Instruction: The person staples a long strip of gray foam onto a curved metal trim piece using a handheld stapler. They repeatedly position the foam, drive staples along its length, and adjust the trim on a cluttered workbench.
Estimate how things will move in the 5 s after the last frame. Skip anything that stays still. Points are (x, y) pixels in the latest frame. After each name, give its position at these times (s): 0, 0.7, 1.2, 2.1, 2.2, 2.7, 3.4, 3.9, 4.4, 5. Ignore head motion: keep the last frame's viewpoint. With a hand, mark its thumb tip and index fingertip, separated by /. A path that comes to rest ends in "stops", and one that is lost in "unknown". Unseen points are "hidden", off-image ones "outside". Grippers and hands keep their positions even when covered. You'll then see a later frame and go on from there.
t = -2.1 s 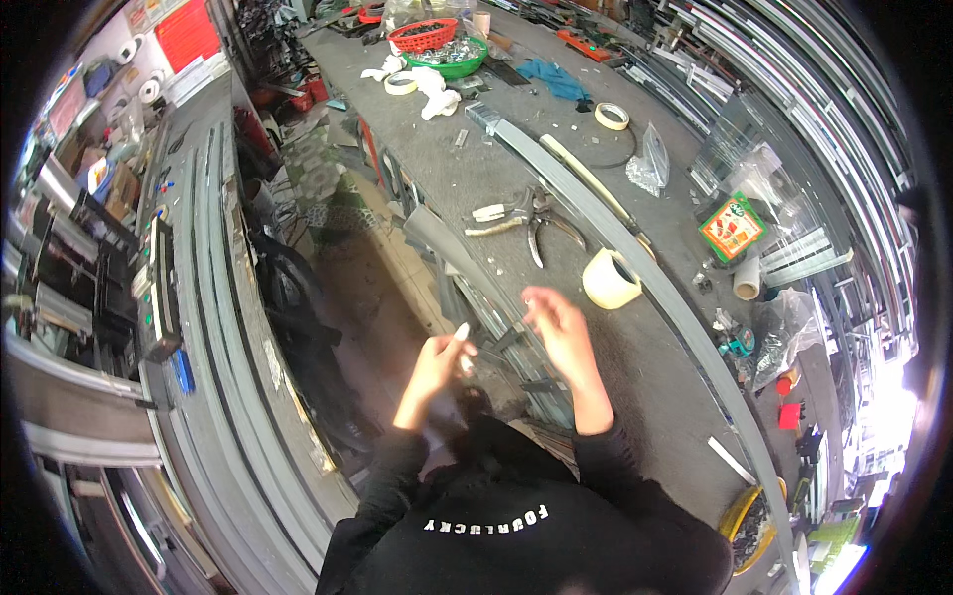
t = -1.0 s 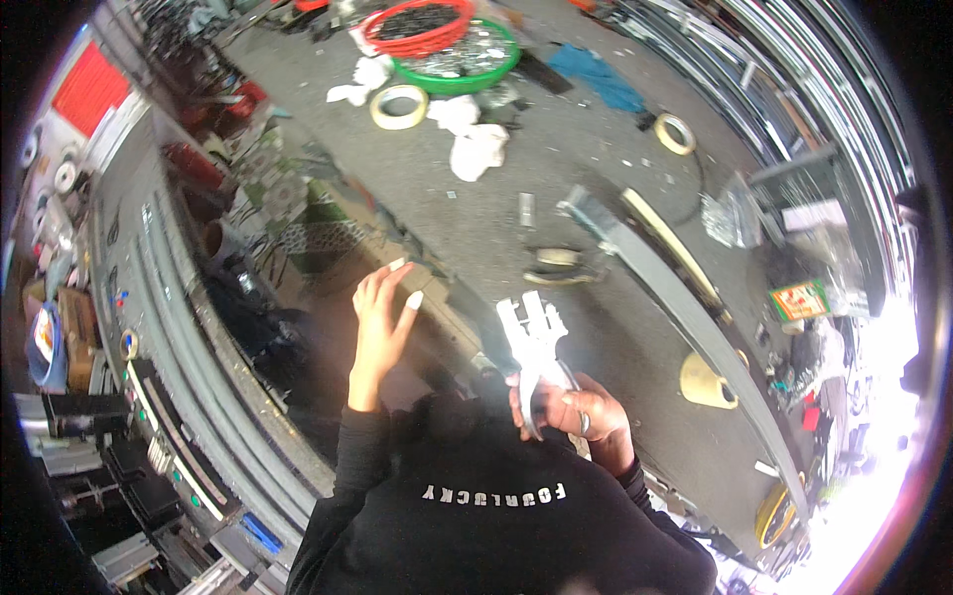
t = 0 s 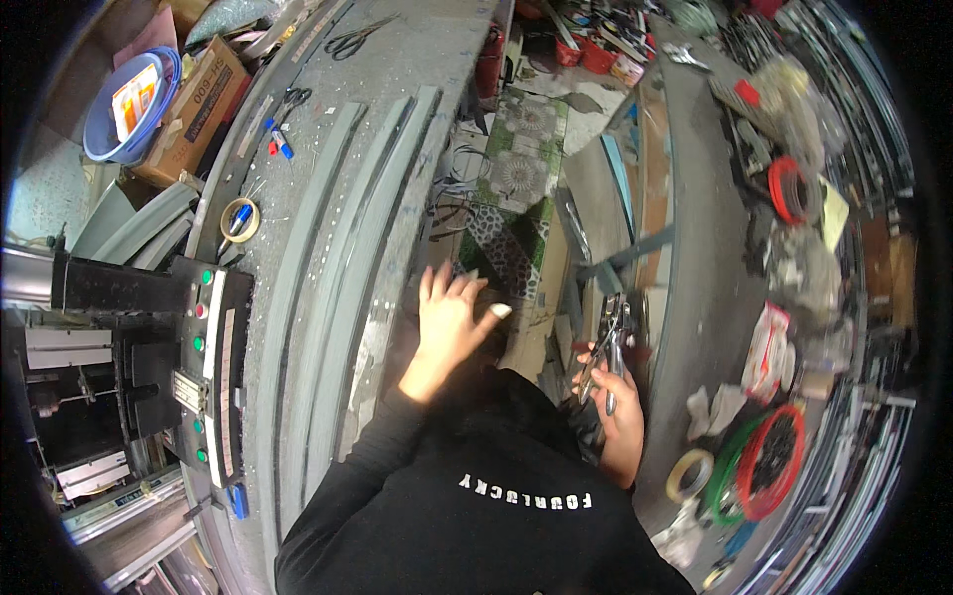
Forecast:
metal hole punch pliers: (609, 342) outside outside (362, 49) (370, 64) (381, 60) stops
long gray pleated strip with shiny edge: (362, 283) (362, 283) (362, 283) (362, 283) (362, 283) (359, 295) (354, 285) (360, 287) (369, 274) (379, 272)
left hand: (496, 309)/(488, 287) (561, 73)/(566, 50) (502, 24)/(507, 13) (405, 154)/(375, 155) (394, 172)/(357, 170) (421, 144)/(388, 135) (414, 150)/(403, 136) (414, 140)/(408, 143) (453, 127)/(448, 131) (432, 128)/(438, 139)
right hand: (596, 373)/(591, 346) outside outside (382, 64)/(369, 48) (394, 76)/(379, 51) (442, 114)/(422, 100) (431, 103)/(426, 94) (432, 102)/(433, 121) (434, 108)/(448, 119) (472, 113)/(477, 120)

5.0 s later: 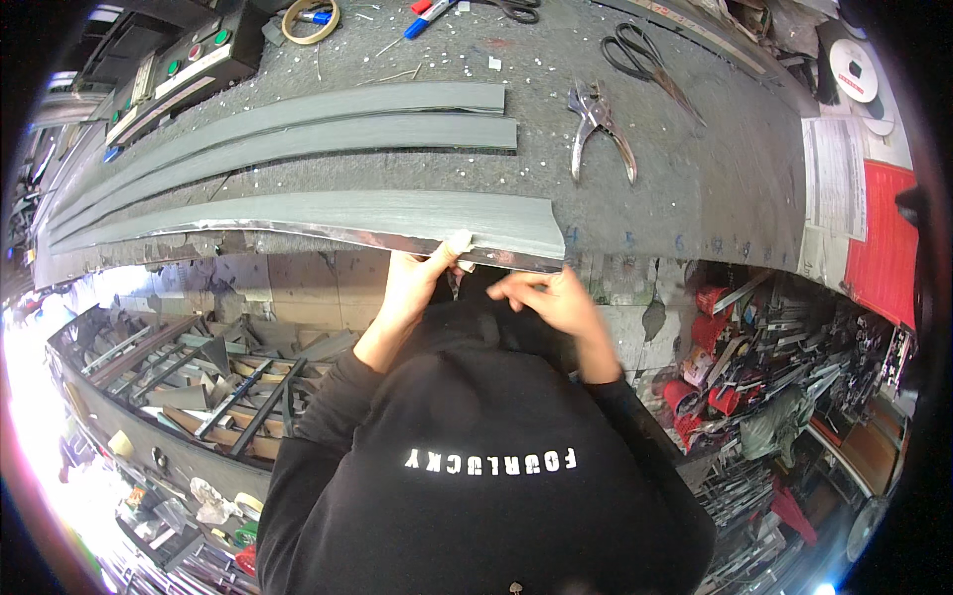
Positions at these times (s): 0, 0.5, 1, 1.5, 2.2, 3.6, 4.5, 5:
metal hole punch pliers: (596, 120) (593, 119) (564, 299) (495, 280) (489, 287) (480, 274) (540, 193) (540, 202)
long gray pleated strip with shiny edge: (298, 213) (303, 207) (321, 188) (320, 195) (320, 202) (312, 186) (264, 205) (264, 196)
left hand: (464, 236)/(461, 240) (464, 226)/(462, 231) (469, 188)/(475, 201) (467, 217)/(473, 239) (470, 232)/(476, 248) (470, 207)/(478, 217) (341, 220)/(354, 226) (184, 214)/(195, 219)
right hand: (511, 279)/(508, 282) (566, 158)/(635, 144) (547, 375)/(551, 297) (474, 334)/(495, 274) (472, 331)/(486, 278) (483, 321)/(476, 299) (512, 210)/(502, 212) (520, 216)/(513, 216)

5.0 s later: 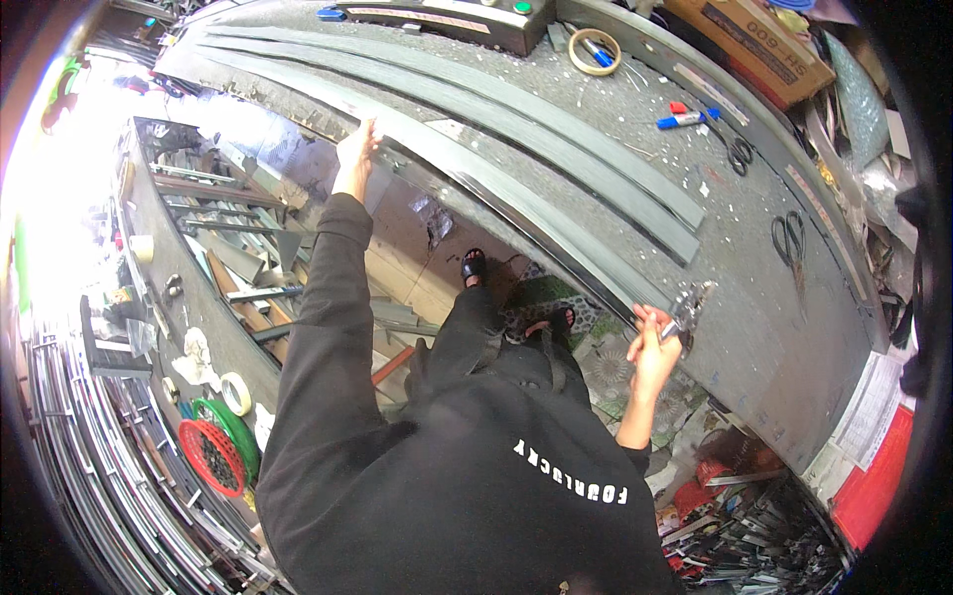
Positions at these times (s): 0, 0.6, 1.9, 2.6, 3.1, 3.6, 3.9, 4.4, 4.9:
metal hole punch pliers: (683, 312) (691, 327) (315, 158) (321, 158) (326, 164) (334, 164) (320, 157) (337, 159) (370, 142)
long gray pleated strip with shiny edge: (439, 153) (371, 124) (333, 105) (332, 110) (333, 106) (332, 104) (335, 103) (325, 105) (315, 102)
left hand: (370, 114)/(373, 125) (339, 112)/(341, 119) (328, 114)/(331, 119) (324, 119)/(334, 123) (321, 120)/(331, 124) (325, 115)/(337, 124) (334, 112)/(327, 134) (336, 113)/(338, 128) (306, 110)/(311, 114)
right hand: (654, 313)/(646, 310) (661, 307)/(668, 309) (284, 167)/(327, 157) (292, 169)/(327, 158) (306, 168)/(316, 166) (311, 168)/(330, 172) (298, 164)/(315, 155) (334, 132)/(335, 137) (361, 129)/(349, 142)

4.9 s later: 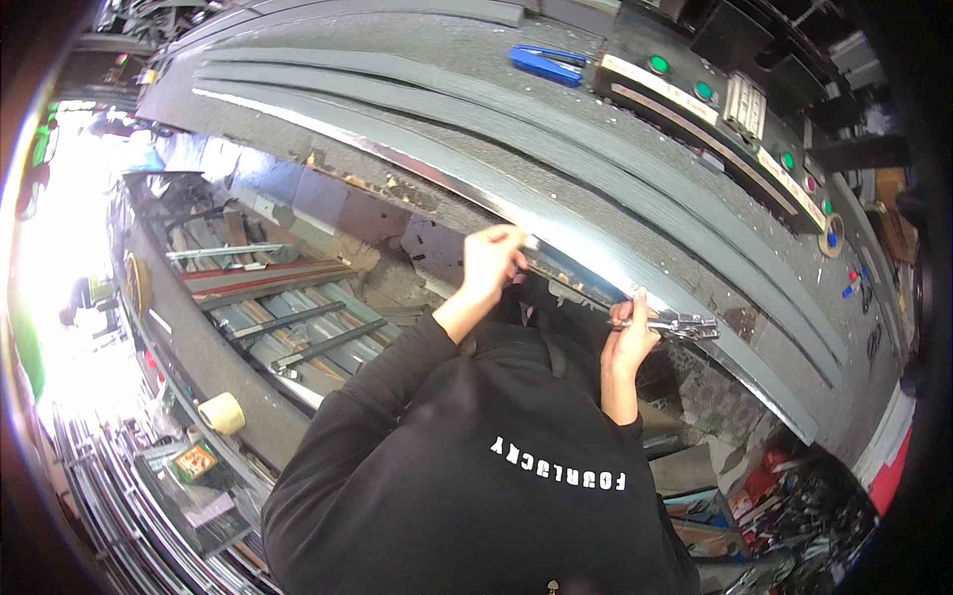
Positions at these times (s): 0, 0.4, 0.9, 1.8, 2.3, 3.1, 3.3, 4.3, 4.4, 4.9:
metal hole punch pliers: (677, 326) (678, 325) (698, 319) (303, 161) (285, 164) (274, 148) (278, 151) (280, 150) (270, 149) (330, 72)
long gray pleated strip with shiny edge: (536, 220) (508, 199) (415, 146) (323, 125) (320, 119) (305, 115) (304, 114) (317, 118) stops
left hand: (520, 230)/(526, 236) (334, 122)/(339, 133) (301, 109)/(301, 124) (303, 123)/(302, 134) (296, 121)/(297, 132) (286, 127)/(288, 134) (285, 124)/(287, 133) (298, 124)/(306, 130) (294, 123)/(304, 129) (301, 114)/(312, 123)
right hand: (643, 291)/(632, 310) (637, 297)/(634, 304) (665, 316)/(652, 324) (306, 196)/(310, 205) (272, 206)/(301, 191) (271, 179)/(297, 162) (276, 177)/(298, 166) (275, 183)/(289, 177) (271, 181)/(285, 168) (337, 107)/(350, 95)

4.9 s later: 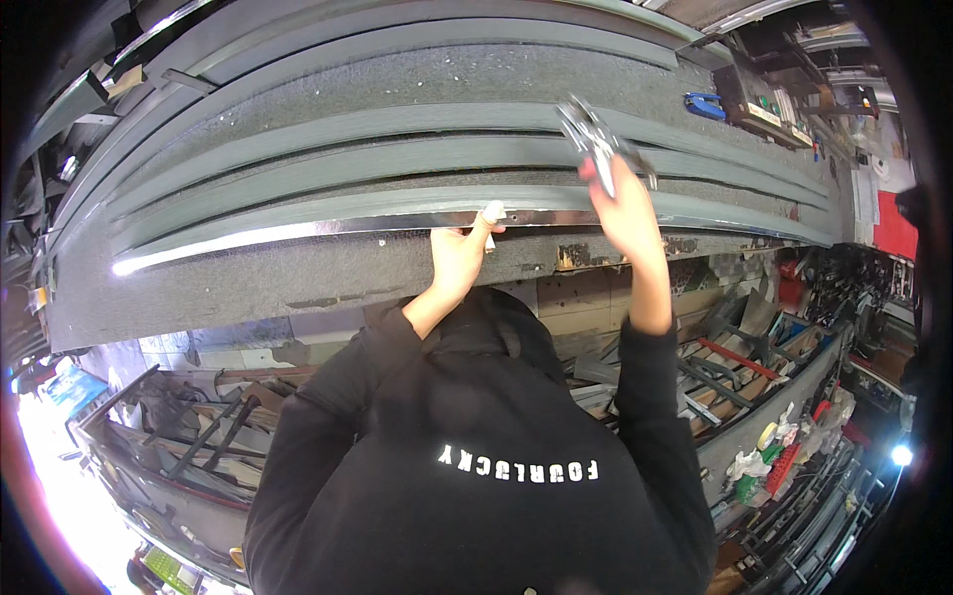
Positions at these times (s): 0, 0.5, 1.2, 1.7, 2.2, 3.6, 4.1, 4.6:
metal hole punch pliers: (599, 144) (569, 96) (569, 96) (567, 187) (545, 220) (165, 307) (128, 318) (123, 321)
long gray pleated strip with shiny edge: (514, 207) (498, 207) (494, 206) (495, 206) (419, 224) (189, 248) (170, 254) (169, 255)
left hand: (493, 209)/(495, 217) (489, 210)/(488, 227) (491, 213)/(486, 230) (494, 213)/(496, 236) (304, 255)/(311, 256) (149, 265)/(158, 274) (136, 277)/(139, 287) (132, 285)/(136, 296)
right hand: (592, 188)/(591, 168) (498, 222)/(498, 208) (547, 132)/(593, 93) (576, 243)/(574, 199) (562, 270)/(560, 219) (206, 348)/(214, 300) (148, 352)/(165, 318) (147, 346)/(159, 314)

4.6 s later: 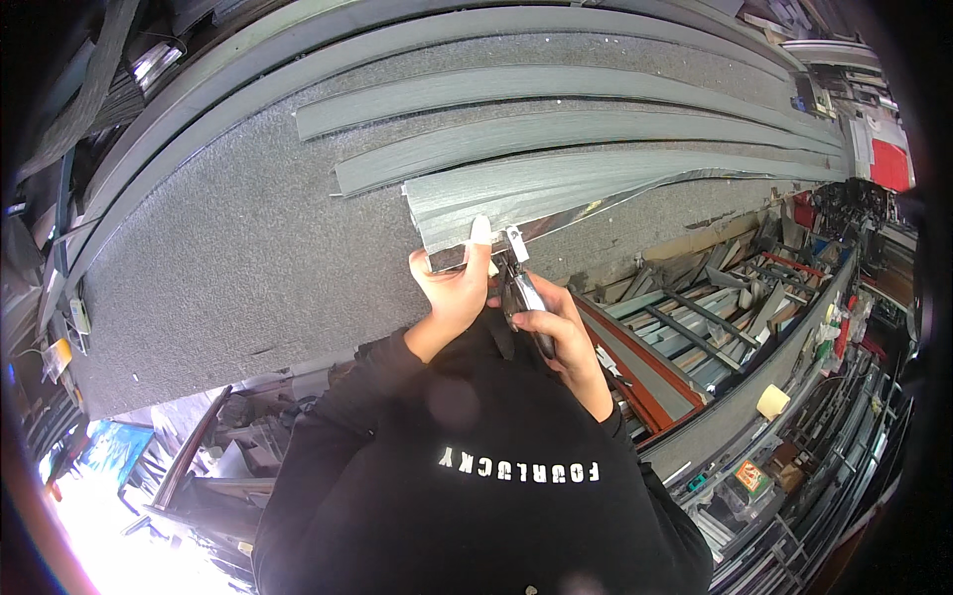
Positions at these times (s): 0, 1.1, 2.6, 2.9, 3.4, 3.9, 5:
metal hole punch pliers: (520, 283) (490, 265) (570, 298) (537, 226) (481, 202) (453, 159) (446, 195)
long gray pleated strip with shiny edge: (640, 173) (690, 201) (693, 181) stops
long gray pleated strip with shiny edge: (618, 126) (618, 126) (636, 128) (627, 125) (616, 132) (618, 134) (597, 138)
left hand: (482, 226)/(487, 243) (464, 233)/(462, 233) (338, 213)/(329, 207) (343, 231)/(342, 223) (332, 178)/(345, 173) (332, 216)/(345, 208) (380, 199)/(393, 209)
right hand: (521, 319)/(497, 271) (476, 315)/(465, 299) (581, 378)/(528, 311) (555, 310)/(500, 223) (506, 287)/(453, 215) (487, 237)/(425, 173) (476, 272)/(428, 197)

